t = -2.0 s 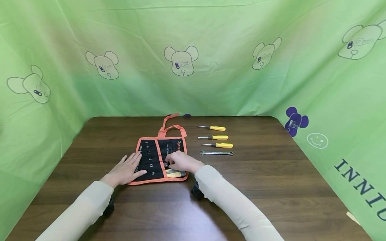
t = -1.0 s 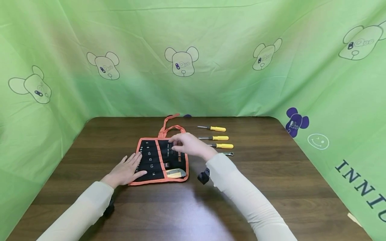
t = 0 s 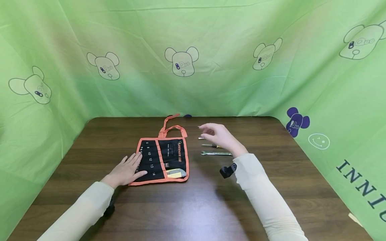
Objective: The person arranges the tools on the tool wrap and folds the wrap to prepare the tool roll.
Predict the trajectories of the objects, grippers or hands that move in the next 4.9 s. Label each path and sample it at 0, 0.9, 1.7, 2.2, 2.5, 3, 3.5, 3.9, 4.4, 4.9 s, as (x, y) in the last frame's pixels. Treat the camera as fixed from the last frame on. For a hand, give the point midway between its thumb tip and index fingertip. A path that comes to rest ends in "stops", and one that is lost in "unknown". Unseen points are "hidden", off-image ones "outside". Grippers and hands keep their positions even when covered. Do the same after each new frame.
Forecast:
silver combination wrench: (217, 153) (217, 153) (217, 155) (217, 156) (216, 155) (216, 156) (213, 150) (206, 147) (196, 146) (183, 152)
right hand: (210, 132) (233, 143) (238, 153) (237, 155) (238, 156) (237, 157) (233, 153) (227, 149) (218, 147) (206, 150)

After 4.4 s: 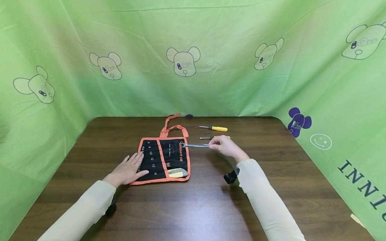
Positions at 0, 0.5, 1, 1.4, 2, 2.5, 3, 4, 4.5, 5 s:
silver combination wrench: (198, 145) (186, 151) (181, 157) (181, 157) (180, 156) (180, 155) (180, 157) (173, 156) (169, 157) (168, 158)
right hand: (220, 147) (208, 150) (202, 155) (202, 154) (202, 153) (201, 151) (201, 155) (194, 155) (188, 158) (183, 157)

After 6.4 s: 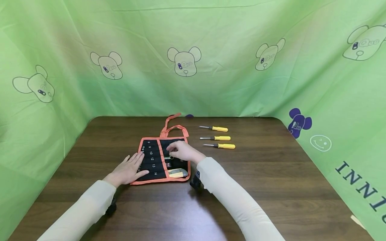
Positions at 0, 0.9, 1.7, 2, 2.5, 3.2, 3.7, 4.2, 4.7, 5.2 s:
right hand: (178, 152) (196, 125) (224, 121) (231, 124) (237, 133) (238, 142) (237, 145) (237, 146) (237, 147) (236, 140)

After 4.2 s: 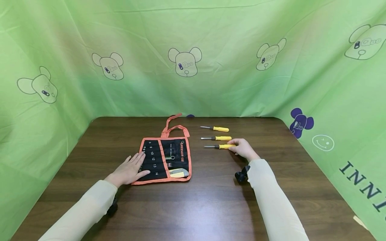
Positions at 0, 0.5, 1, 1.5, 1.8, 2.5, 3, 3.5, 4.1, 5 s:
yellow-handled screwdriver: (221, 147) (220, 147) (218, 138) (208, 129) (201, 129) (187, 139) (183, 144) (181, 149) (179, 150) (171, 151)
right hand: (238, 146) (238, 147) (237, 139) (228, 129) (220, 129) (206, 137) (201, 143) (199, 146) (197, 148) (187, 150)

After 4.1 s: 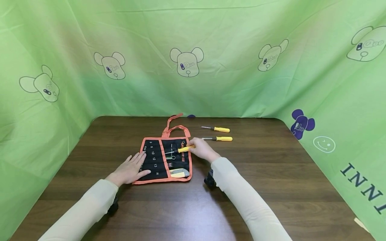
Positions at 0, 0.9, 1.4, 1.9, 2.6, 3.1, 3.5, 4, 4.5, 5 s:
yellow-handled screwdriver: (180, 150) (172, 151) stops
right hand: (198, 148) (188, 150) (188, 150) (188, 149) (184, 152) (183, 152) (183, 151) (184, 138) (197, 120) (216, 115)

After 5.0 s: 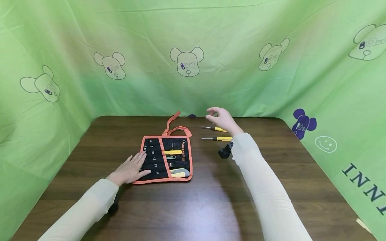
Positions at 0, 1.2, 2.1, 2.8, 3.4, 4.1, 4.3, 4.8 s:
yellow-handled screwdriver: (218, 139) (218, 139) (218, 139) (214, 134) (203, 130) (188, 135) (184, 137) (177, 143)
right hand: (216, 114) (235, 134) (236, 139) (232, 134) (222, 129) (207, 133) (203, 135) (197, 140)

